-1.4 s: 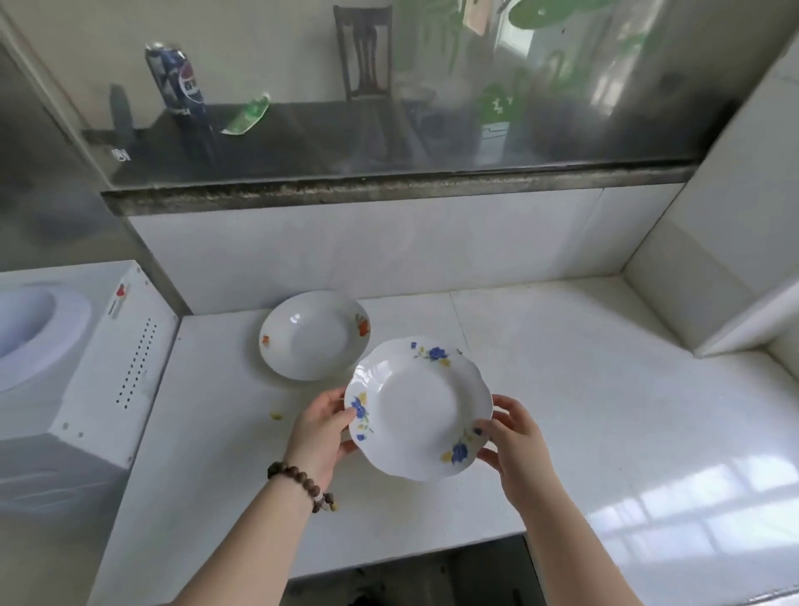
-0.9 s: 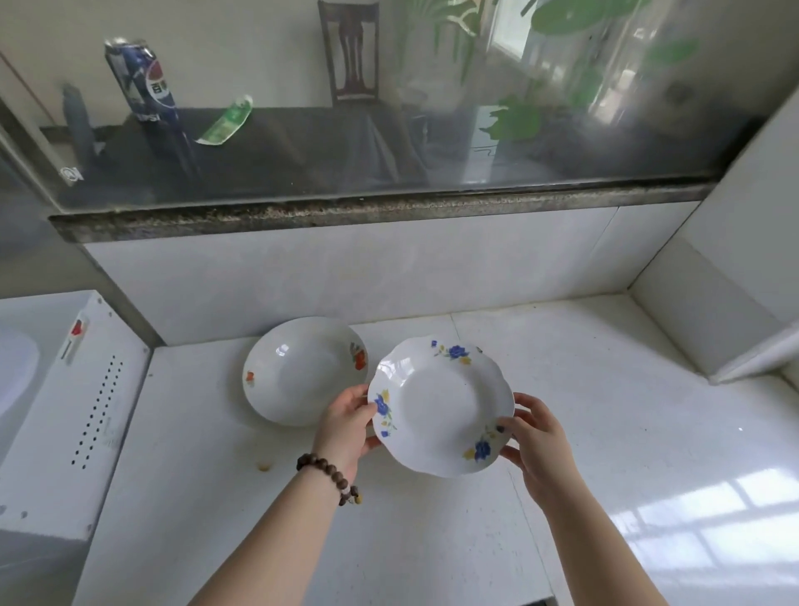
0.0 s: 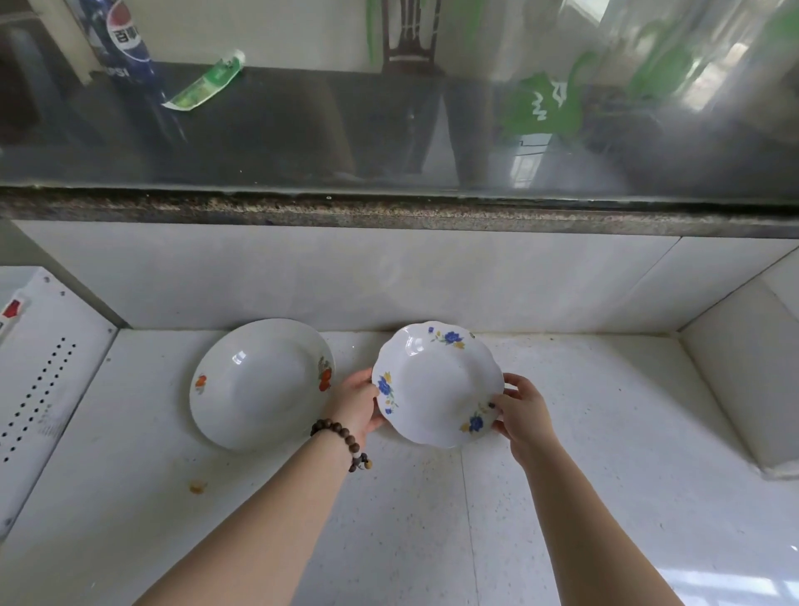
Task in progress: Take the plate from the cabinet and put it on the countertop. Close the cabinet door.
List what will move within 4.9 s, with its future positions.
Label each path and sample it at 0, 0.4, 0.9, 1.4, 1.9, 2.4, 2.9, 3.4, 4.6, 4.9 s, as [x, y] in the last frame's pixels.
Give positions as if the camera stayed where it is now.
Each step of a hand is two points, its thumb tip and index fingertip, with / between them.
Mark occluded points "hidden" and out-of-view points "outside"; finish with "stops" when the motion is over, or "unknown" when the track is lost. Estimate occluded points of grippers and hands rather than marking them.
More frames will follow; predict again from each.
left hand: [386, 390]/[402, 383] [387, 390]/[401, 374] [294, 415]/[307, 402] outside outside unknown
right hand: [496, 402]/[495, 376] [496, 400]/[498, 375] [451, 405]/[445, 382] [126, 484]/[100, 485] outside outside outside outside unknown

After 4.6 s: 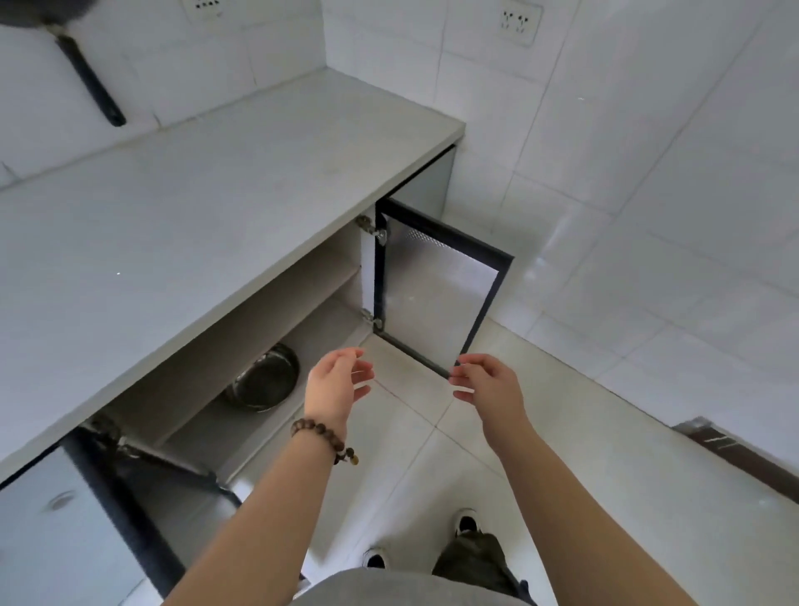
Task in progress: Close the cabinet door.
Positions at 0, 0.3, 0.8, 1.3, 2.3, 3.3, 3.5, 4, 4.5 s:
black-framed grey cabinet door, left-hinged: [156, 512] [156, 512] [200, 521] [203, 532] [228, 424] [211, 399] stops
black-framed grey cabinet door, right-hinged: [431, 290] [431, 290] [431, 290] [431, 290] [431, 290] [431, 290] [431, 290] [422, 291] [394, 297]
left hand: [348, 352]/[364, 353] [296, 341]/[306, 335] [193, 514]/[176, 507] [195, 573]/[184, 575] [291, 376]/[293, 368] [325, 251]/[331, 249] [361, 233]/[367, 231] [415, 244]/[417, 243] [385, 272]/[387, 267]
right hand: [469, 370]/[457, 362] [399, 316]/[389, 314] [299, 356]/[286, 364] [273, 384]/[258, 395] [373, 277]/[362, 280] [411, 225]/[401, 223] [451, 215]/[442, 212] [490, 242]/[479, 249] [450, 272]/[442, 271]

